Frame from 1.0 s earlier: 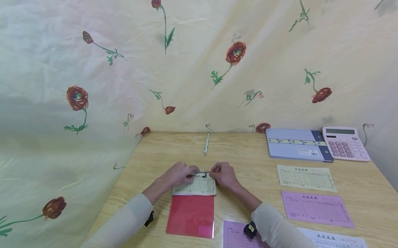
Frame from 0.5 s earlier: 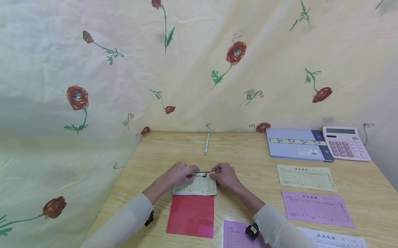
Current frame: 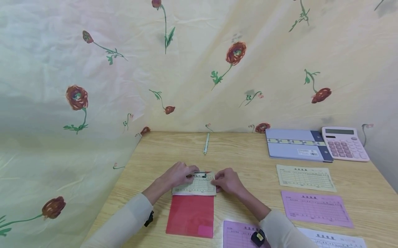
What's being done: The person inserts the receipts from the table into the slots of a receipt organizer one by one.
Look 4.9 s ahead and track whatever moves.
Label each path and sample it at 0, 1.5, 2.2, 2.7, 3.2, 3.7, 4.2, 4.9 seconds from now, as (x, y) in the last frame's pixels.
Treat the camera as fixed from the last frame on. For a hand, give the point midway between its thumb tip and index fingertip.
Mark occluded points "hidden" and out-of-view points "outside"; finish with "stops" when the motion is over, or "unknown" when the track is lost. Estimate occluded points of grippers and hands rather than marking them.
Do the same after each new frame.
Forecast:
right hand: (219, 182) (220, 182) (220, 183) (220, 182) (226, 179) (246, 176) (272, 187) (281, 219)

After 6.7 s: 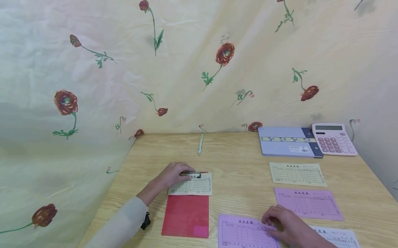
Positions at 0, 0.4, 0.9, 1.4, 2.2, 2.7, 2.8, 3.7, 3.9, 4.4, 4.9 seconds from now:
red clipboard: (187, 207) (186, 207) (187, 207) (186, 207) (184, 208) (184, 215) (185, 216) (186, 213) (186, 212) (186, 209) (187, 208)
purple receipt: (248, 233) (248, 235) (247, 233) (242, 216) (218, 198) (205, 198) (203, 198) (193, 194) (191, 193) (190, 190) (190, 189)
right hand: (269, 229) (268, 227) (268, 220) (264, 205) (239, 186) (227, 185) (225, 185) (213, 181) stops

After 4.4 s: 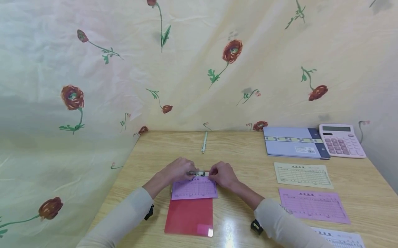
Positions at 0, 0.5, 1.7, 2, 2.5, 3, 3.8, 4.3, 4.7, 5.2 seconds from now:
right hand: (215, 178) (215, 177) (215, 175) (216, 174) (216, 174) (216, 173) (222, 170) (224, 173) (235, 170) (271, 164)

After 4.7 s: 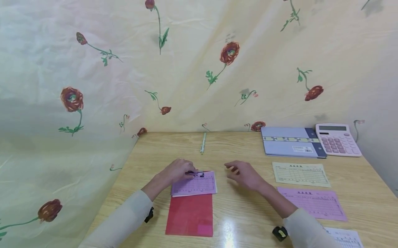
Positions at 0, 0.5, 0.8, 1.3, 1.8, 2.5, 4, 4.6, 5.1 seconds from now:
pale yellow receipt: (301, 174) (301, 174) (301, 174) (301, 174) (302, 174) (302, 173) (271, 169) (244, 179) (219, 194)
right hand: (233, 170) (269, 163) (296, 162) (320, 164) (324, 167) (326, 167) (301, 159) (272, 165) (241, 177)

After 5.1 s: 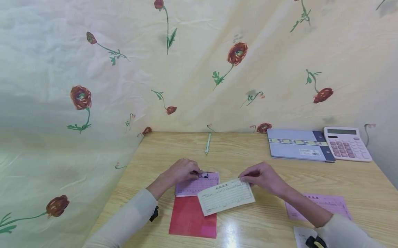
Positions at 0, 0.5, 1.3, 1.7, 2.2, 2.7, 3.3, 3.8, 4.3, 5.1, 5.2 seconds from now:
red clipboard: (192, 207) (193, 221) (194, 216) (194, 212) (194, 214) (194, 213) (194, 208) stops
pale yellow receipt: (226, 196) (206, 199) (200, 194) (200, 192) (201, 193) (201, 192) (199, 188) stops
right hand: (247, 179) (227, 183) (220, 182) (220, 180) (220, 178) stops

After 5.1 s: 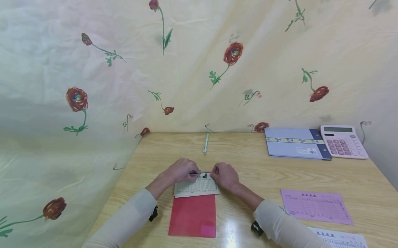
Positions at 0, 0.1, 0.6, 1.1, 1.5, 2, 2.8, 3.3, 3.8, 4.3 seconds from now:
right hand: (218, 175) (218, 175) (228, 171) (254, 169) (293, 182) (327, 195) (334, 196) (335, 196) (338, 194) (337, 190)

